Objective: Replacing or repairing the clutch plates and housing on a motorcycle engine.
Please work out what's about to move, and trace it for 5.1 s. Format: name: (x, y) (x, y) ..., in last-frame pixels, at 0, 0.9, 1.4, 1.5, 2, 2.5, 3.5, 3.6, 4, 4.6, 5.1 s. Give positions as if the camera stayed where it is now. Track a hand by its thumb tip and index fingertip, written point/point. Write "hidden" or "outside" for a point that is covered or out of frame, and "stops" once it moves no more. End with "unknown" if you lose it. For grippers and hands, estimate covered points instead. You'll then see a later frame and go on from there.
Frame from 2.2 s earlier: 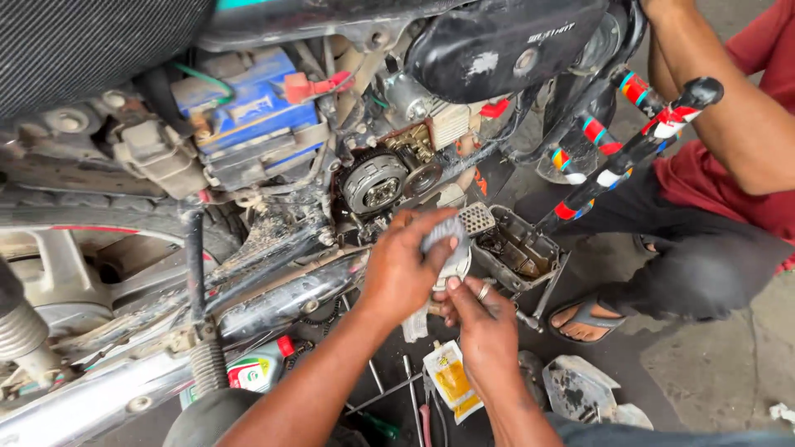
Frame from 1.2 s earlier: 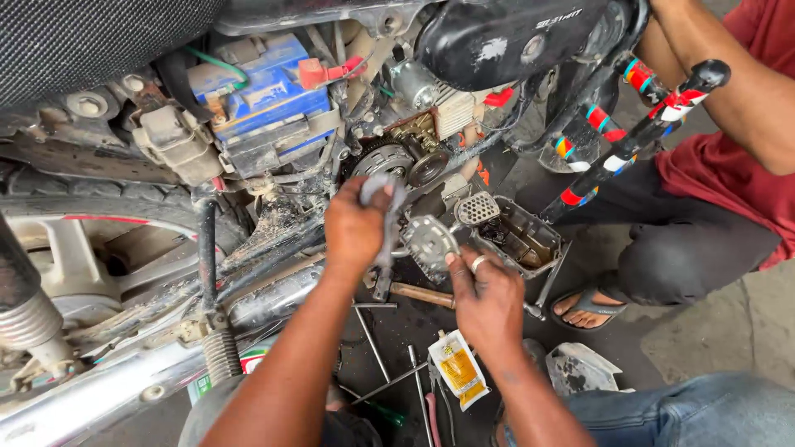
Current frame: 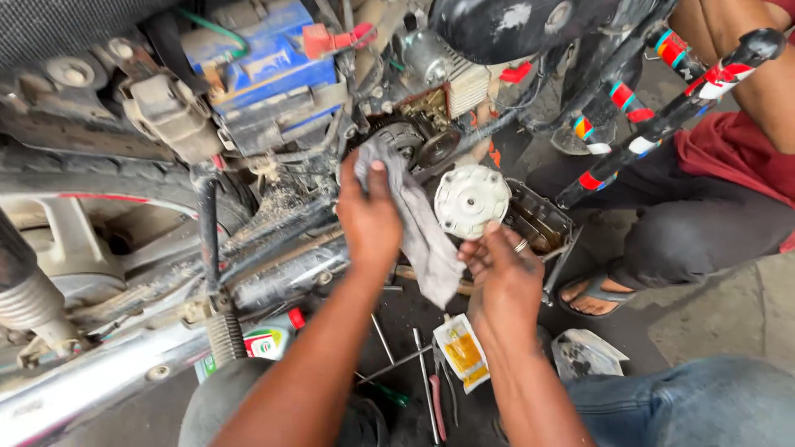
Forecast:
round silver metal cover plate: (471, 201) (470, 205) (487, 202) (490, 205) (494, 194) (467, 158) (448, 158) stops
grey cloth rag: (414, 223) (434, 209) (465, 237) (461, 232) (425, 250) hidden hidden hidden hidden hidden hidden
left hand: (392, 174)/(379, 156) (448, 205)/(446, 188) (487, 225)/(464, 182) (464, 208)/(453, 184) (436, 211)/(417, 201) (455, 272)/(447, 270) (437, 168)/(429, 176) stops
right hand: (492, 227)/(487, 229) (510, 219)/(503, 206) (512, 213)/(501, 205) (513, 213)/(503, 205) (520, 206)/(515, 199) (489, 156)/(488, 147) (463, 156)/(466, 146) stops

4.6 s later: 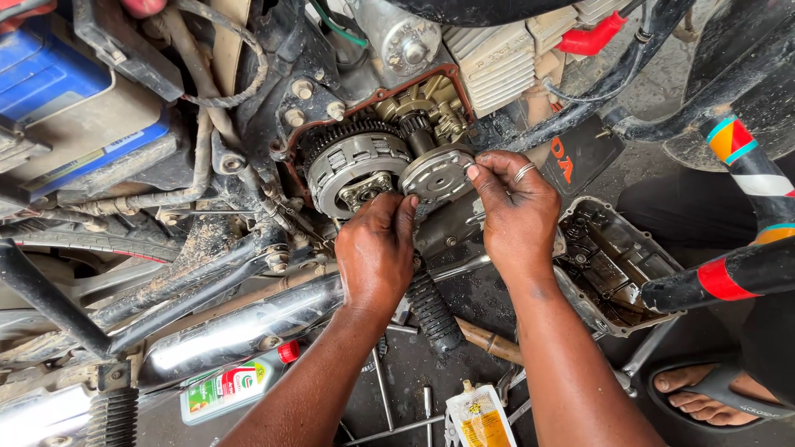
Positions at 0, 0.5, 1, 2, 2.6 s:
right hand: (472, 171)/(478, 161) (473, 171)/(479, 163) (477, 176)/(475, 153) (455, 193)/(467, 166) (464, 170)/(465, 162)

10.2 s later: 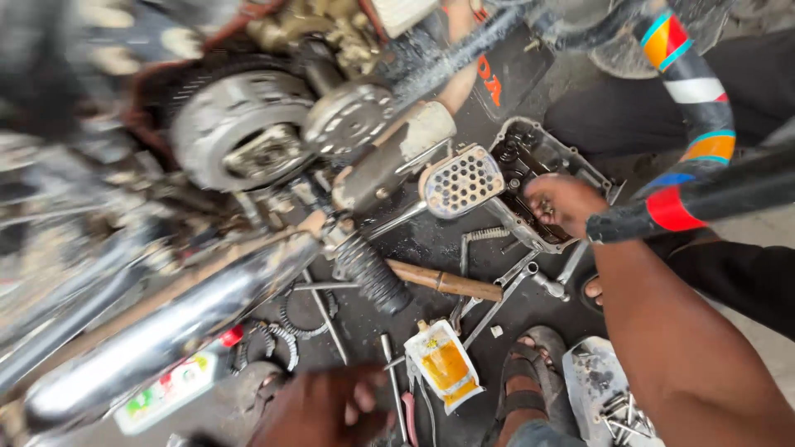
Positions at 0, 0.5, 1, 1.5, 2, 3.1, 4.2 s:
green-handled screwdriver: hidden (370, 422) (370, 422) (370, 422) (386, 442) (444, 319) (496, 416)
right hand: (530, 193)/(530, 196) (571, 232)/(535, 246) outside/(311, 442) (356, 443)/(363, 420) outside (447, 444)/(454, 425) outside

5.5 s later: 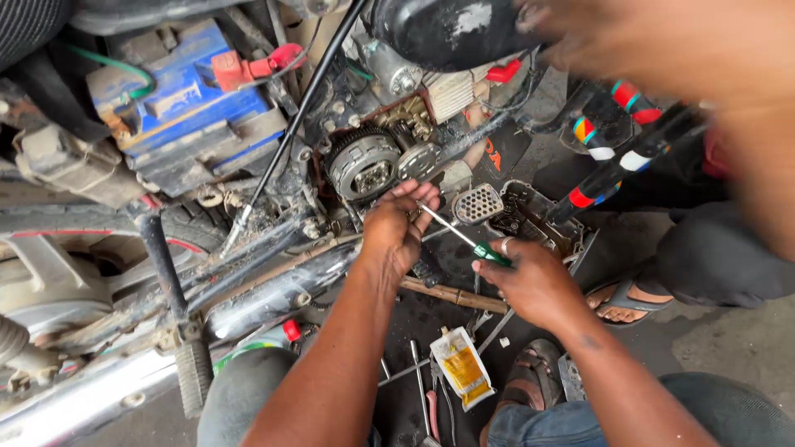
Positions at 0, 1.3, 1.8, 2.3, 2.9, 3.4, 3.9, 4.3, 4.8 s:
green-handled screwdriver: (479, 250) (486, 244) (452, 235) (443, 226) (451, 226) (440, 229) stops
small metal screw: (417, 202) (430, 190) (416, 187) (418, 188) (421, 187) hidden hidden hidden hidden
left hand: (416, 203)/(418, 183) (429, 183)/(436, 158) (409, 177)/(428, 174) (410, 176)/(427, 174) (414, 174)/(427, 180) (410, 169)/(421, 173) (412, 167)/(423, 175) (421, 170)/(437, 182) (412, 163)/(425, 174)
right hand: (476, 269)/(489, 257) (482, 258)/(494, 250) (445, 244)/(460, 239) (437, 232)/(445, 234) (471, 246)/(466, 250) (469, 246)/(449, 266) (474, 240)/(451, 267) (466, 233)/(446, 256) (462, 233)/(441, 250)

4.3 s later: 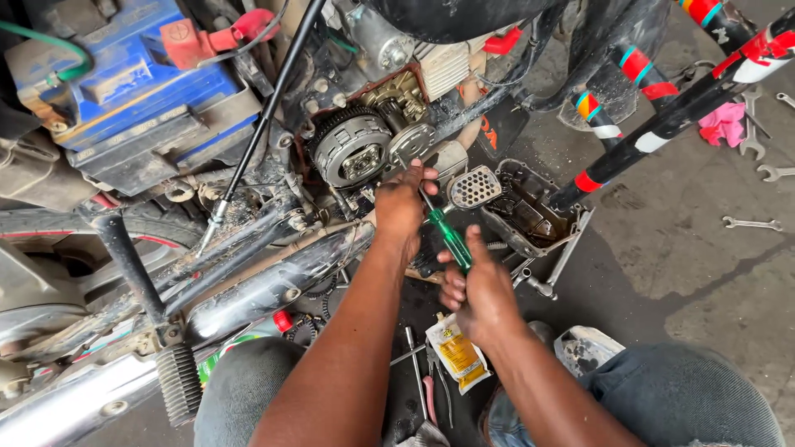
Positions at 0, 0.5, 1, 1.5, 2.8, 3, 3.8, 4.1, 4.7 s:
left hand: (418, 160)/(435, 173) (407, 152)/(422, 164) (411, 146)/(424, 154) (405, 151)/(416, 154) (403, 152)/(413, 154) (405, 151)/(414, 151) (416, 163)/(428, 165) (404, 160)/(417, 164) (413, 161)/(428, 167)
right hand: (469, 232)/(448, 258) (466, 232)/(442, 251) (448, 244)/(469, 234) (459, 241)/(463, 239) (450, 241)/(459, 236) (465, 229)/(460, 247) (460, 217)/(447, 237) (442, 248)/(462, 233) (470, 229)/(459, 242)

